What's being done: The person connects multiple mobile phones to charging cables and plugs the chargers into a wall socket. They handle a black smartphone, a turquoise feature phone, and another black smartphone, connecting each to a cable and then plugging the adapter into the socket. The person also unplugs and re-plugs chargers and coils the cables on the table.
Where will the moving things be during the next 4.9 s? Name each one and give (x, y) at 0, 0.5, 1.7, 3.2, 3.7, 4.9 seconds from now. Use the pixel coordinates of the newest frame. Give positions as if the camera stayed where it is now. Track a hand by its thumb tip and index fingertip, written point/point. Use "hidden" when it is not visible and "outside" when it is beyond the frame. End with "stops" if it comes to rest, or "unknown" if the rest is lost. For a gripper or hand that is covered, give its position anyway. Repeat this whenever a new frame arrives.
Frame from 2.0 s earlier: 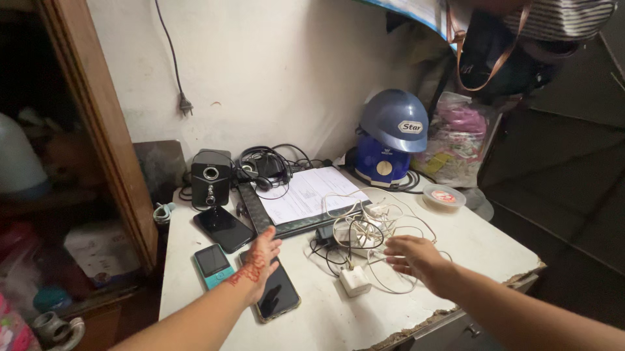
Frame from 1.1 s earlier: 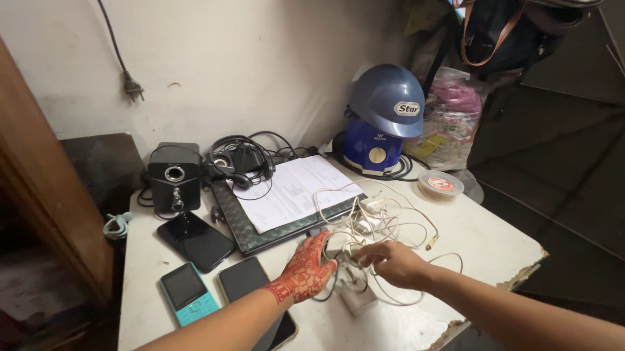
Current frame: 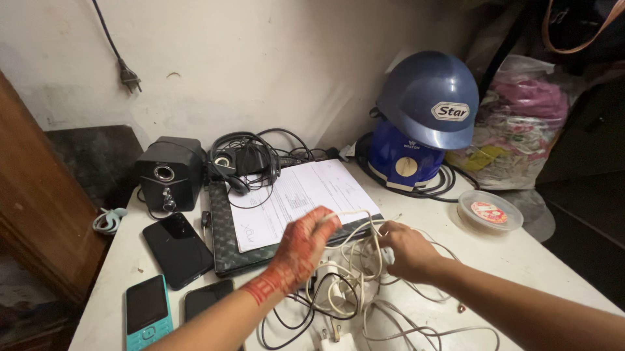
white charger with long cable: (377, 244) (368, 169) (390, 135) (345, 170) (369, 157) (434, 281)
tangled bunch of chargers and cables: (350, 291) (350, 291) (350, 291) (350, 291) (350, 291) (419, 270)
left hand: (340, 215)/(344, 224) (346, 86)/(362, 118) (355, 206)/(357, 198) (301, 122)/(260, 169) (263, 149)/(275, 157) (380, 259)/(355, 254)
right hand: (391, 265)/(368, 247) (341, 202)/(334, 203) (365, 130)/(346, 153) (347, 192)/(347, 204) (380, 159)/(376, 144) (440, 246)/(443, 236)

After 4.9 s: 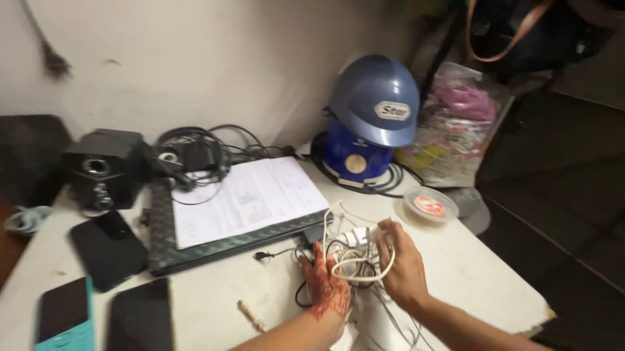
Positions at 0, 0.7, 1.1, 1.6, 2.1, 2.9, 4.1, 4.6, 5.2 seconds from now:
white charger with long cable: (376, 273) (448, 260) (391, 276) (365, 231) (338, 54) outside outside outside outside
tangled bunch of chargers and cables: (353, 261) (392, 243) (392, 243) (386, 274) (376, 256) stops
left hand: (328, 255)/(304, 251) (304, 261)/(298, 244) (352, 282)/(353, 269) (331, 248)/(336, 250) (227, 226)/(218, 217) (43, 4)/outside outside outside outside
right hand: (380, 239)/(383, 229) (436, 209)/(436, 190) (378, 233)/(375, 213) (390, 242)/(359, 218) (335, 61)/(344, 33) outside outside outside outside

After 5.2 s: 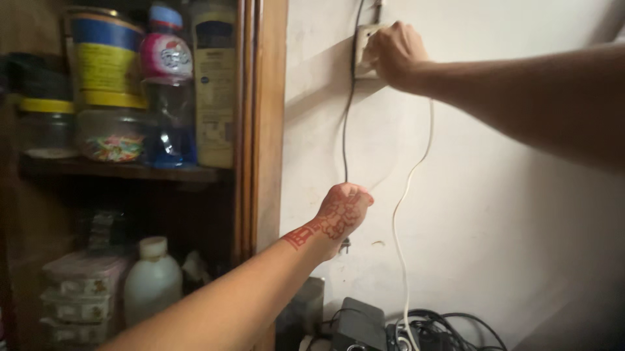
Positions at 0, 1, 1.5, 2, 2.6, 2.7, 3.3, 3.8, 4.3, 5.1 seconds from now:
white charger with long cable: (369, 59) (413, 189) (406, 201) (378, 258) outside outside outside outside outside (440, 334)
left hand: (368, 196)/(370, 199) (379, 272)/(373, 260) (402, 305)/(411, 322) (363, 253)/(373, 256) outside outside outside outside outside outside
right hand: (376, 58)/(367, 59) (391, 288)/(391, 291) (407, 267)/(394, 276) outside outside outside outside outside outside outside

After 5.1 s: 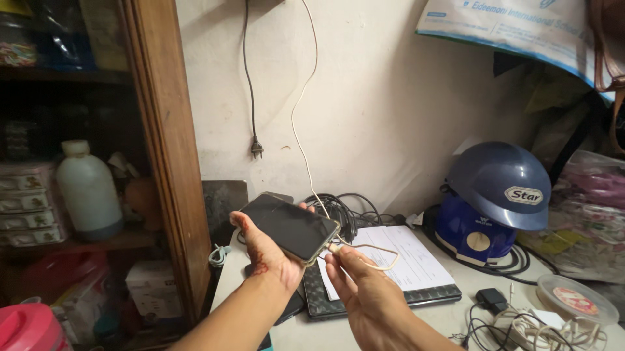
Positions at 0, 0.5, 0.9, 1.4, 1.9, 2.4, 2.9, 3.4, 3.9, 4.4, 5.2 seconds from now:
white charger with long cable: (309, 175) (308, 171) (310, 167) (306, 173) (306, 173) (310, 174) (323, 191) (318, 216) (325, 219) (312, 224) (294, 185)
black smartphone in clear case: (289, 226) (288, 216) (291, 217) (289, 234) (290, 234) (289, 236) (302, 307) outside outside stops
turquoise feature phone: (266, 343) (266, 343) (266, 343) (266, 343) (266, 343) (266, 343) (266, 343) (266, 343) (266, 343) (260, 340) (282, 237)
left hand: (233, 215)/(287, 203) (237, 215)/(288, 192) (241, 216)/(290, 194) (242, 230)/(286, 209) (247, 230)/(286, 208) (239, 232)/(287, 210) (261, 275)/(288, 284) (317, 337)/outside outside (271, 339)/(235, 331) (242, 219)/(276, 215)
right hand: (346, 250)/(337, 251) (344, 236)/(342, 236) (345, 236)/(345, 236) (349, 249)/(345, 250) (346, 245)/(342, 245) (345, 251)/(344, 253) (371, 285)/(369, 286) (364, 301)/(359, 302) (365, 309)/(361, 310) (341, 312)/(336, 315) (319, 239)/(316, 238)

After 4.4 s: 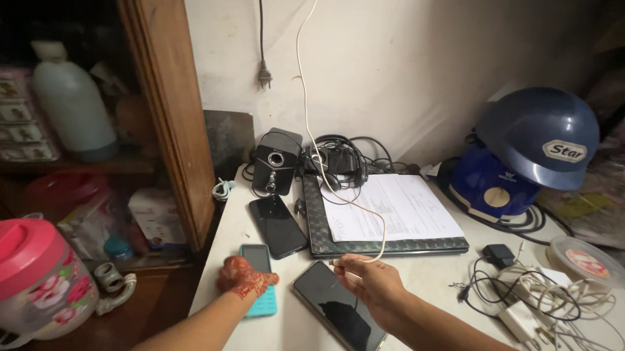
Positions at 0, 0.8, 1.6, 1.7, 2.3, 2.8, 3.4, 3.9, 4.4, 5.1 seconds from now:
white charger with long cable: (321, 171) (305, 123) (318, 107) (317, 106) (301, 91) (299, 63) (299, 60) (297, 52) (299, 17) outside
turquoise feature phone: (258, 280) (287, 177) (275, 153) (275, 151) (282, 155) (316, 162) (314, 158) (314, 151) (312, 123) (276, 29)
left hand: (273, 279)/(238, 269) (246, 161)/(283, 159) (235, 146)/(276, 146) (234, 143)/(281, 143) (247, 130)/(309, 143) (285, 118)/(340, 142) (281, 116)/(337, 136) (279, 113)/(335, 134) (273, 90)/(326, 119) outside/(296, 24)
right hand: (343, 261)/(338, 263) (328, 184)/(324, 184) (326, 181)/(325, 183) (326, 181)/(325, 182) (310, 237)/(305, 255) (339, 178)/(328, 203) (340, 179)/(325, 203) (336, 180)/(323, 200) (334, 151)/(322, 179) outside

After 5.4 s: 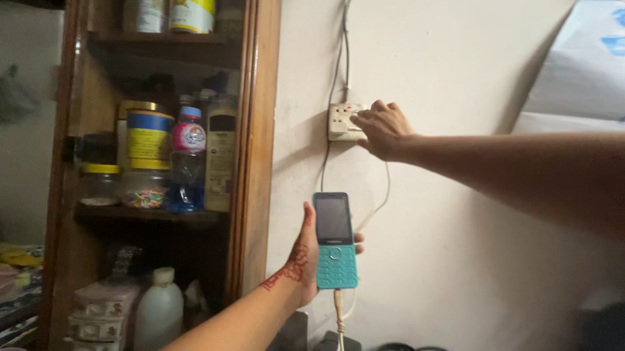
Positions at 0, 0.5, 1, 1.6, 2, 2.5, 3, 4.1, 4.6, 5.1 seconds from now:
white charger with long cable: (355, 127) (348, 123) (347, 114) (349, 106) (346, 99) (346, 103) (345, 111) (366, 220) (367, 250) (367, 267)
turquoise feature phone: (334, 241) (343, 222) (336, 223) (337, 223) (334, 226) (332, 218) (333, 217) (298, 200) (332, 299) outside
left hand: (305, 201)/(350, 220) (310, 189)/(352, 204) (304, 193)/(345, 203) (303, 193)/(345, 203) (302, 194)/(342, 205) (298, 190)/(340, 200) (301, 183)/(345, 195) (277, 185)/(319, 200) (303, 285)/(346, 307) outside
right hand: (358, 143)/(354, 118) (348, 130)/(347, 126) (348, 122)/(341, 117) (351, 111)/(351, 104) (354, 98)/(352, 101) (352, 127)/(348, 81) (360, 163)/(369, 167) (341, 308)/(331, 325) unknown

